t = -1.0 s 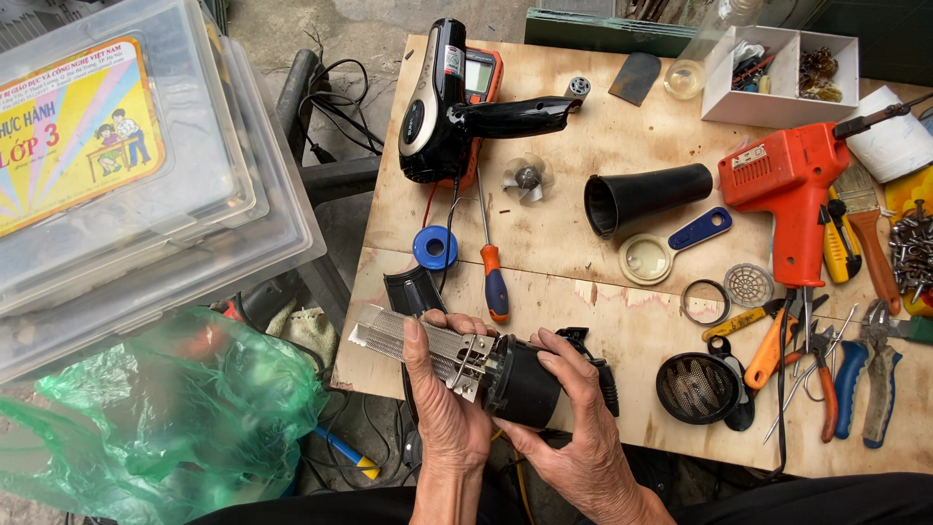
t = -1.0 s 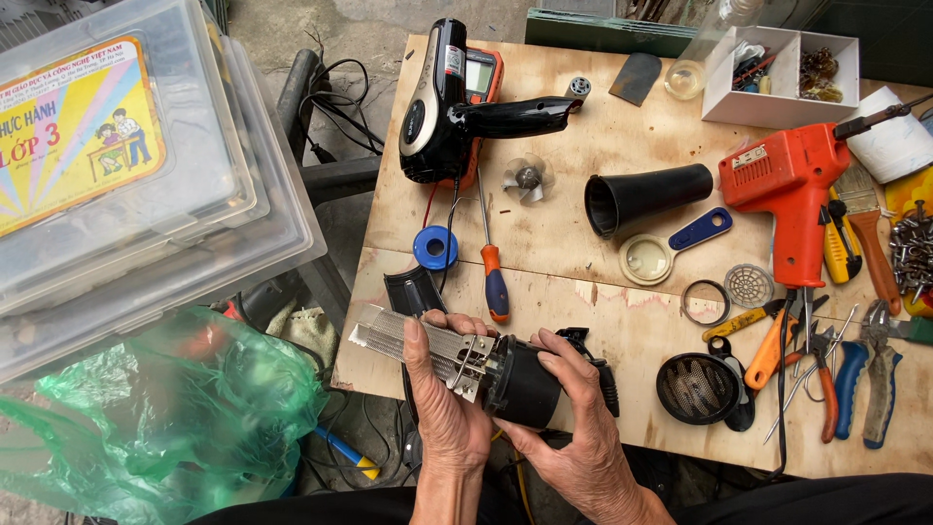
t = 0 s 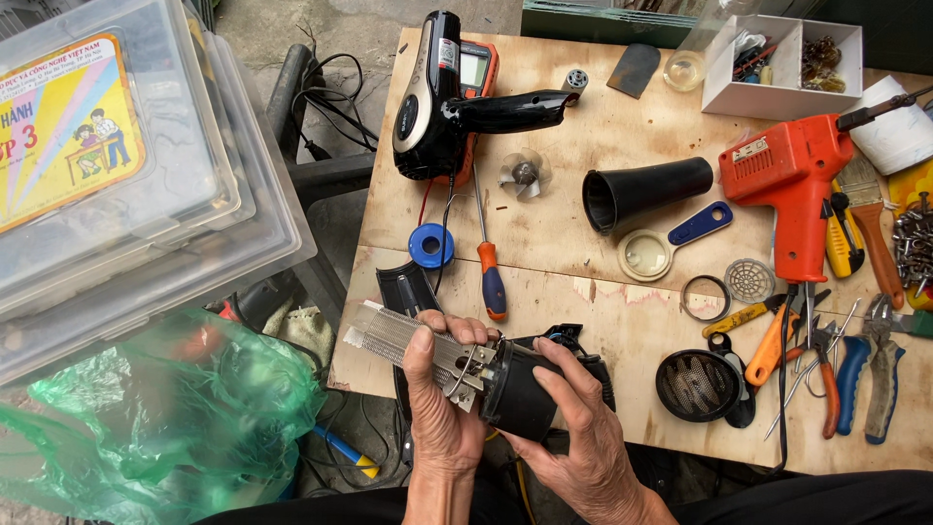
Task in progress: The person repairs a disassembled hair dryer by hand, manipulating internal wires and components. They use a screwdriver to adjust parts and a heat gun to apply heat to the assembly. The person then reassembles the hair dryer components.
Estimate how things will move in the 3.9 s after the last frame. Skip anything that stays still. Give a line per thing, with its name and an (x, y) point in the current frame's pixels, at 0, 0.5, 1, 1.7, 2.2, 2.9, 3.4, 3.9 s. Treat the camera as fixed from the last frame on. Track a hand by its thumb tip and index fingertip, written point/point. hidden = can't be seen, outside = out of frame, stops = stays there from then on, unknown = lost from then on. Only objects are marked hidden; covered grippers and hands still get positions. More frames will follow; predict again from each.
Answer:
hair dryer heating element with black motor housing: (459, 367) (461, 370) (475, 349) (480, 341) (495, 333) (492, 331) (499, 317) (502, 321)
left hand: (427, 334)/(440, 332) (433, 325)/(452, 329) (401, 327)/(446, 307) (356, 279)/(382, 259) (386, 269)/(409, 274) (378, 266)/(410, 269) (395, 258)/(420, 238) (409, 264)/(421, 244)
right hand: (500, 421)/(540, 374) (499, 420)/(542, 358) (501, 413)/(541, 331) (525, 390)/(548, 314) (533, 383)/(557, 308) (526, 377)/(554, 305) (556, 329)/(548, 303) (548, 336)/(544, 305)

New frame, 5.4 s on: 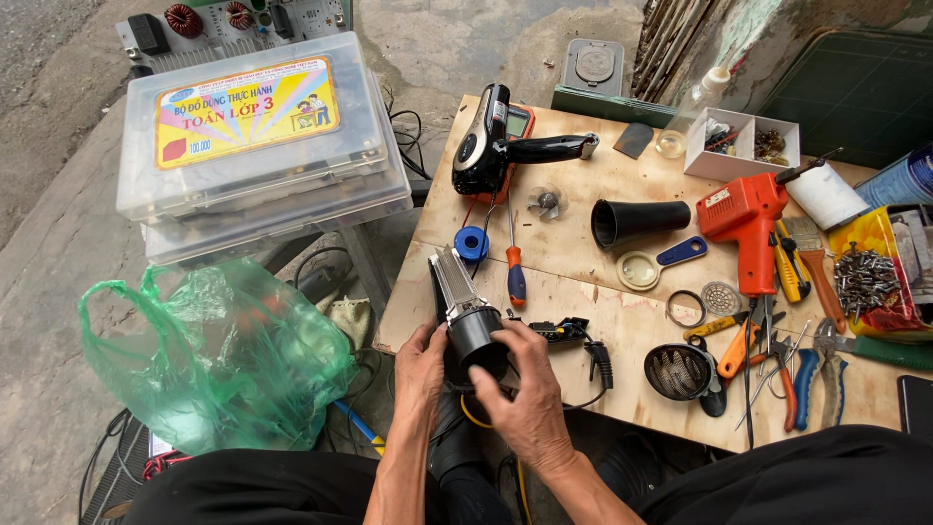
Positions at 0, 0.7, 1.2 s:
hair dryer heating element with black motor housing: (466, 314) (476, 323) (483, 328)
left hand: (445, 324)/(450, 312) (447, 308)/(470, 317) (452, 313)/(485, 312)

